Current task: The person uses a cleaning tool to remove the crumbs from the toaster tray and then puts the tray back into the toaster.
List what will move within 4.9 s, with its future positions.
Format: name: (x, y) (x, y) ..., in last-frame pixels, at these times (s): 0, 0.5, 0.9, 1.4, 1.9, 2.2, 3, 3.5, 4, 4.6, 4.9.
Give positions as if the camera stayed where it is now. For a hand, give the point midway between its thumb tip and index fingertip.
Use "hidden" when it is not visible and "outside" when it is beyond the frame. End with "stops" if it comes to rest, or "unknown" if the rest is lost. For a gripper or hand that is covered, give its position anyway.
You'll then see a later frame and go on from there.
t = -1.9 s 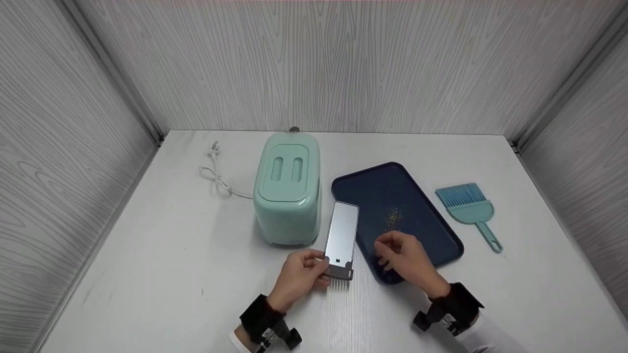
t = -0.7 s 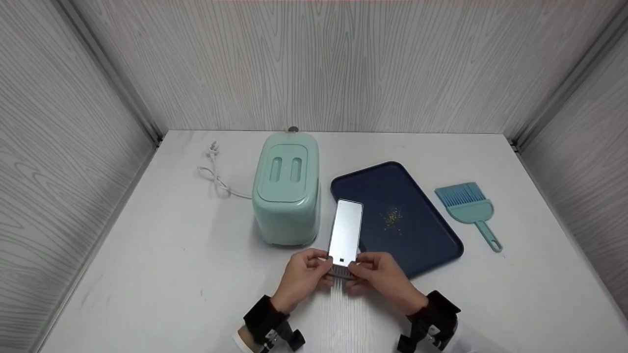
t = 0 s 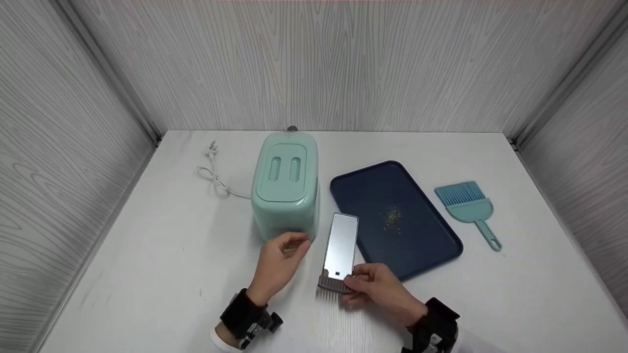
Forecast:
metal crumb tray with gray handle: (341, 253) (332, 272) (323, 283) (310, 292) (296, 296) (292, 292) (285, 286) (285, 279) (284, 275) (284, 268) (284, 265)
left hand: (306, 235) (276, 218) (263, 207) (271, 198) stops
right hand: (339, 277) (332, 297) (325, 309) (315, 319) (303, 323) (297, 320) (289, 311) (288, 305) (287, 299) (287, 290) (287, 286)

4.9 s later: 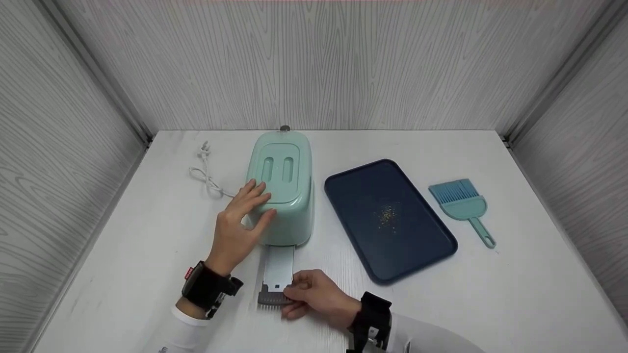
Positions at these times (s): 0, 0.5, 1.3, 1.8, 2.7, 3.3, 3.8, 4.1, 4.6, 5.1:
metal crumb tray with gray handle: (279, 266) (278, 261) (278, 255) (279, 253) stops
right hand: (282, 287) (283, 276) (280, 267) (282, 256) (284, 250) (286, 248) stops

